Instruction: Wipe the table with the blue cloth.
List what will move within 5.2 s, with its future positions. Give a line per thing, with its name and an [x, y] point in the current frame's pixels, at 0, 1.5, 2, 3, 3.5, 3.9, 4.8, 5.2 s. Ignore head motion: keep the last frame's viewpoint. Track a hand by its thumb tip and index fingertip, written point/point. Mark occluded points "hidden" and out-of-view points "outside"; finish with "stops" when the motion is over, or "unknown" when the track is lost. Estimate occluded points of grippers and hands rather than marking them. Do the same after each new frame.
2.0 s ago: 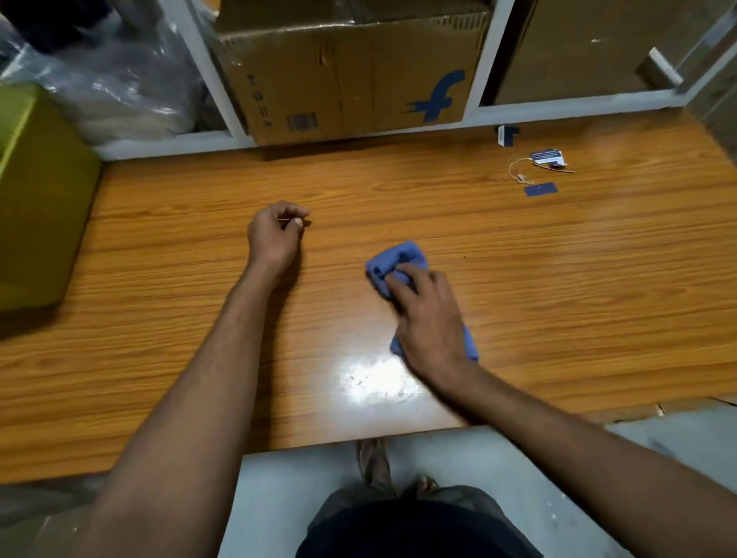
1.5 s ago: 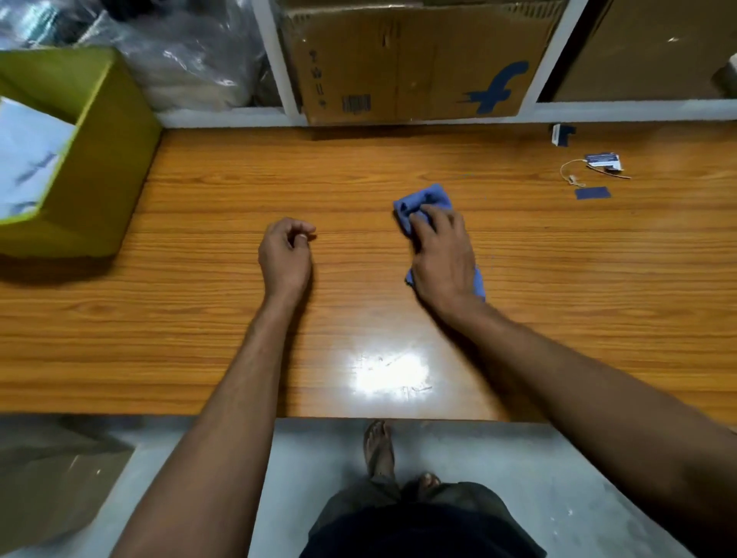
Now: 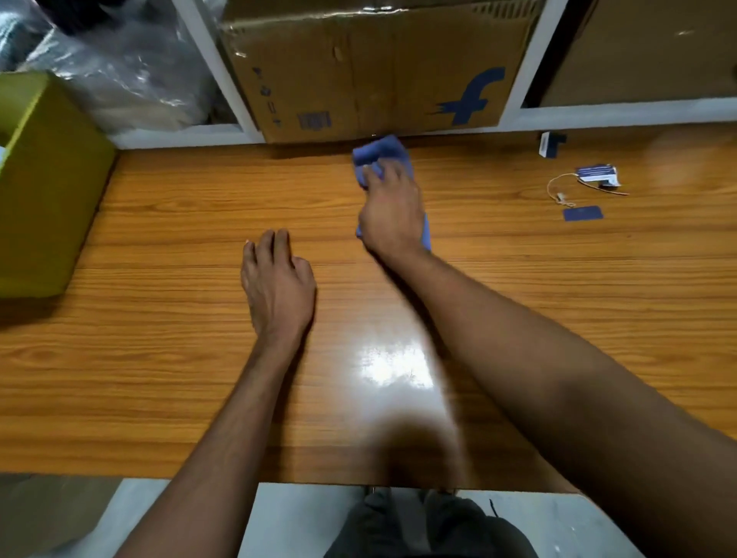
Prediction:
blue cloth: [388, 184] [594, 170] [636, 165] [711, 173] outside outside [676, 161] [587, 198]
blue and white printed tag: [598, 175] [598, 175] [709, 172] outside hidden hidden hidden hidden
thin tag string: [561, 193] [648, 195] [707, 194] outside outside hidden hidden hidden
left hand: [299, 261]/[284, 237] [468, 232]/[454, 203] [505, 221]/[494, 194] [593, 190]/[589, 161] [606, 173]/[605, 146] [618, 169]/[619, 143] [505, 187]/[519, 170] [457, 222]/[470, 202]
right hand: [388, 208]/[391, 178] [581, 193]/[580, 163] [617, 192]/[618, 159] [686, 200]/[674, 173] outside outside [679, 178]/[656, 147] [572, 228]/[588, 184]

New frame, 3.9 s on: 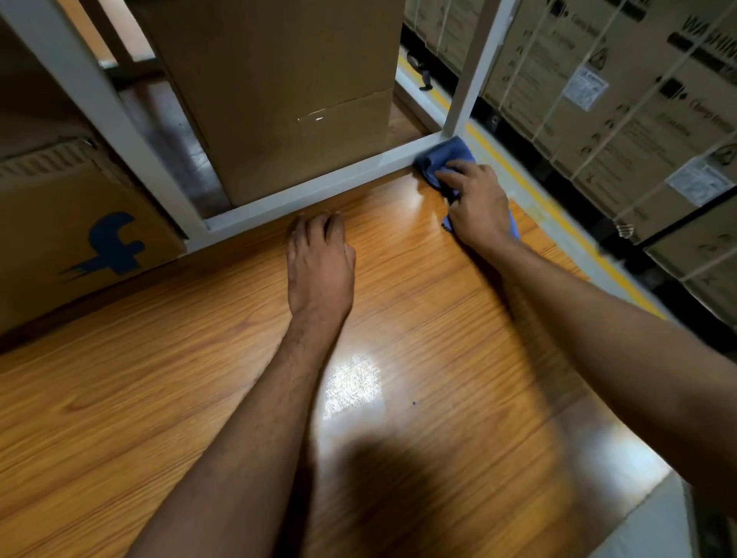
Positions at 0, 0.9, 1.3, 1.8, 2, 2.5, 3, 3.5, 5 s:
blue cloth: [458, 181] [371, 235] [312, 300] [180, 403] [211, 459] [304, 469] [430, 384] [465, 385] [530, 280]
left hand: [339, 245]/[330, 216] [218, 327]/[229, 296] [172, 399]/[182, 363] [84, 464]/[98, 432] [69, 497]/[87, 454] [175, 499]/[166, 459] [263, 501]/[238, 456] [344, 478]/[321, 435] [434, 343]/[412, 314]
right hand: [461, 200]/[438, 175] [380, 253]/[350, 225] [315, 336]/[307, 285] [150, 474]/[156, 432] [194, 534]/[177, 446] [313, 515]/[287, 442] [416, 436]/[404, 371] [470, 427]/[453, 362] [536, 312]/[506, 276]

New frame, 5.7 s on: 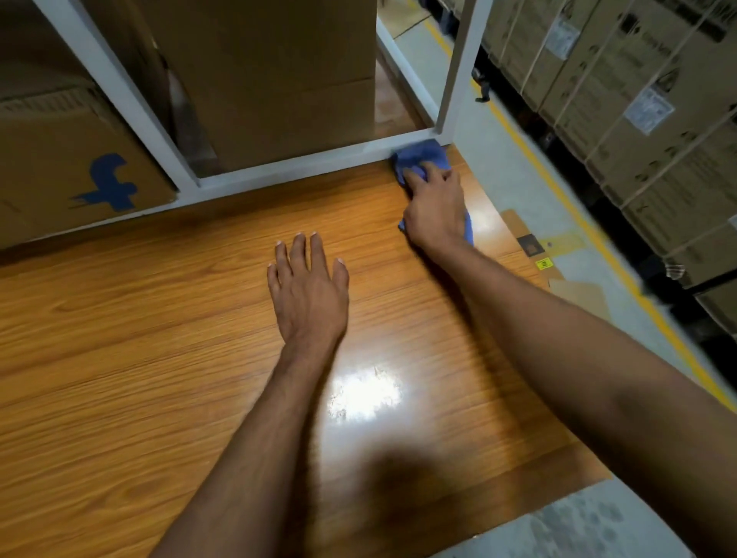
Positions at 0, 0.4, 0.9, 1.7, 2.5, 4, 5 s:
blue cloth: [430, 184] [465, 170] [460, 259] [521, 330] [498, 368] [329, 412] [153, 390]
left hand: [335, 256]/[309, 232] [330, 240]/[313, 219] [372, 286]/[363, 262] [363, 357]/[355, 327] [323, 453]/[321, 414] outside/[60, 519] [26, 400]/[11, 363]
right hand: [397, 221]/[394, 182] [443, 205]/[441, 171] [453, 303]/[437, 260] [511, 360]/[498, 317] [460, 412]/[468, 345] [285, 461]/[297, 388] [136, 432]/[133, 366]

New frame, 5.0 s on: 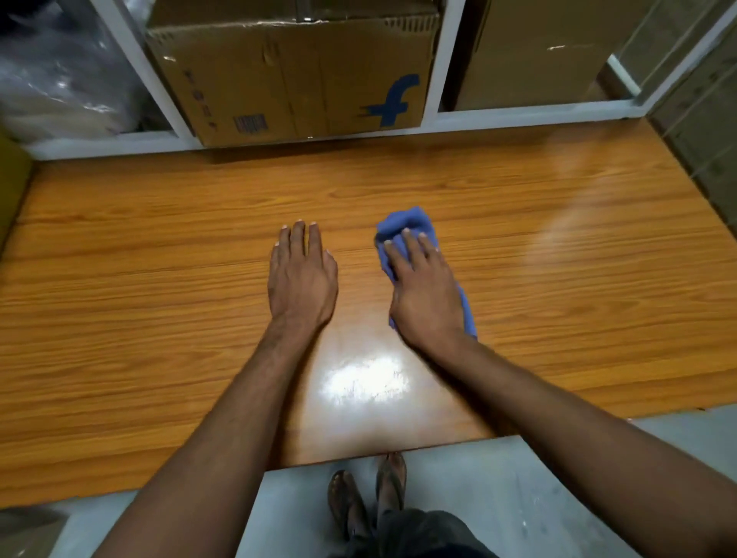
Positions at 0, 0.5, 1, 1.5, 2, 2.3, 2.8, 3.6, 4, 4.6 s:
blue cloth: [416, 262] [439, 166] [405, 163] [306, 186] [291, 268] [415, 271] [417, 332] [436, 359] [308, 365] [198, 383]
left hand: [324, 251]/[308, 225] [328, 228]/[318, 206] [293, 228]/[293, 212] [177, 234]/[191, 212] [219, 240]/[224, 223] [224, 246]/[226, 226] [237, 310]/[235, 287] [235, 328]/[230, 293] [168, 353]/[154, 305] [124, 341]/[120, 303]
right hand: [397, 293]/[402, 242] [416, 178]/[423, 159] [384, 174]/[394, 157] [281, 204]/[303, 176] [273, 291]/[286, 256] [397, 274]/[424, 252] [373, 357]/[395, 323] [384, 376]/[418, 339] [267, 379]/[293, 335] [171, 391]/[196, 346]

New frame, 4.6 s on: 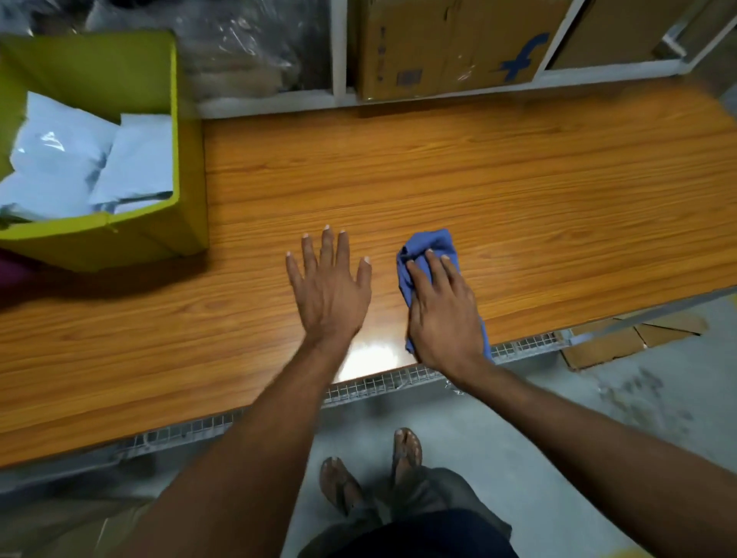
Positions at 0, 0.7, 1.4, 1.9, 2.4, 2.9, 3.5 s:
blue cloth: [436, 285] [393, 197] [335, 133] [302, 173] [304, 223] [347, 304] [317, 358]
left hand: [364, 258]/[339, 232] [347, 253]/[329, 227] [300, 215]/[289, 189] [263, 242]/[254, 225] [215, 303]/[219, 266] [256, 313]/[253, 286] [261, 292]/[268, 283]
right hand: [419, 292]/[420, 259] [381, 212]/[376, 184] [319, 161]/[308, 136] [300, 197]/[282, 177] [283, 266]/[291, 217] [317, 350]/[335, 283] [304, 391]/[284, 347]

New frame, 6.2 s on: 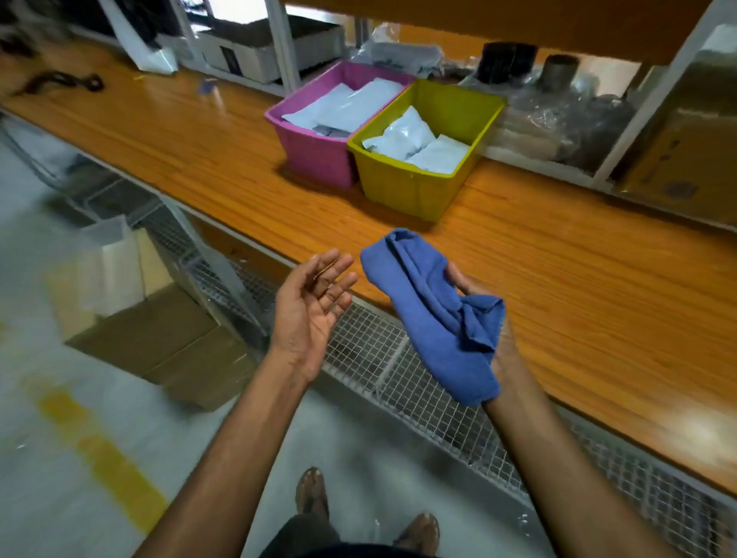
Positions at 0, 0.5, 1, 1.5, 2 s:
blue cloth: hidden [135, 292] [72, 274] [85, 263] [51, 262]
left hand: [308, 263]/[331, 256] [73, 293]/[85, 286] outside/[4, 281] [29, 276]/[28, 267] [35, 273]/[35, 266]

